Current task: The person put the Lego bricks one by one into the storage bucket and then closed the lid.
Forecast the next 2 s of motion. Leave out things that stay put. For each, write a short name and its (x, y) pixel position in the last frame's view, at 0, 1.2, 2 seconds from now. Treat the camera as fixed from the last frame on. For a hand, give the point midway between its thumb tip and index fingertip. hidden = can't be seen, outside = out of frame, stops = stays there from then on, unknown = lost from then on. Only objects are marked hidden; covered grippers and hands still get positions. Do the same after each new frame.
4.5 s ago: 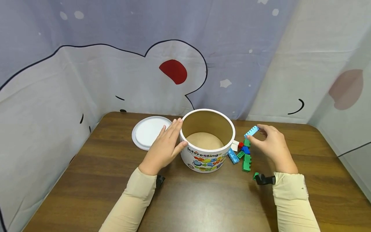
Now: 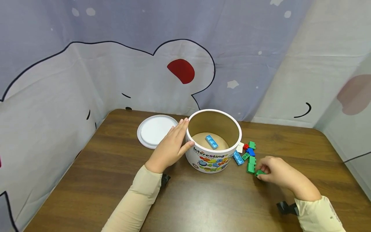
green Lego brick: (260, 173) (247, 138) hidden
right hand: (254, 174) (242, 139) unknown

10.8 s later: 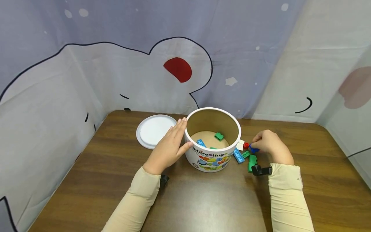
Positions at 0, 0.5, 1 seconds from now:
dark blue Lego brick: (254, 149) (251, 132) hidden
right hand: (249, 145) (248, 129) unknown

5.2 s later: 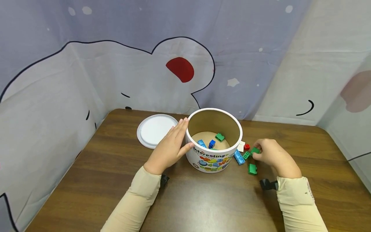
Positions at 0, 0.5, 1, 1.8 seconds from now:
green Lego brick: (255, 151) (252, 138) (243, 126) (209, 130)
right hand: (250, 152) (249, 138) (243, 126) (214, 121)

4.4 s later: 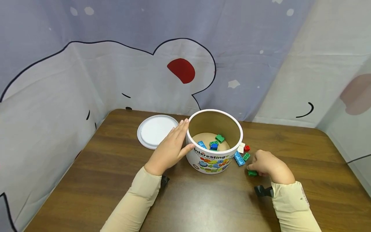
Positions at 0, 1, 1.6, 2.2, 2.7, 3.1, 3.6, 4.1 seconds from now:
green Lego brick: (253, 173) (247, 162) (254, 181) (253, 177) (247, 152) (249, 139) (243, 128) hidden
right hand: (249, 169) (246, 153) (247, 172) (249, 171) (245, 152) (246, 141) (240, 129) unknown

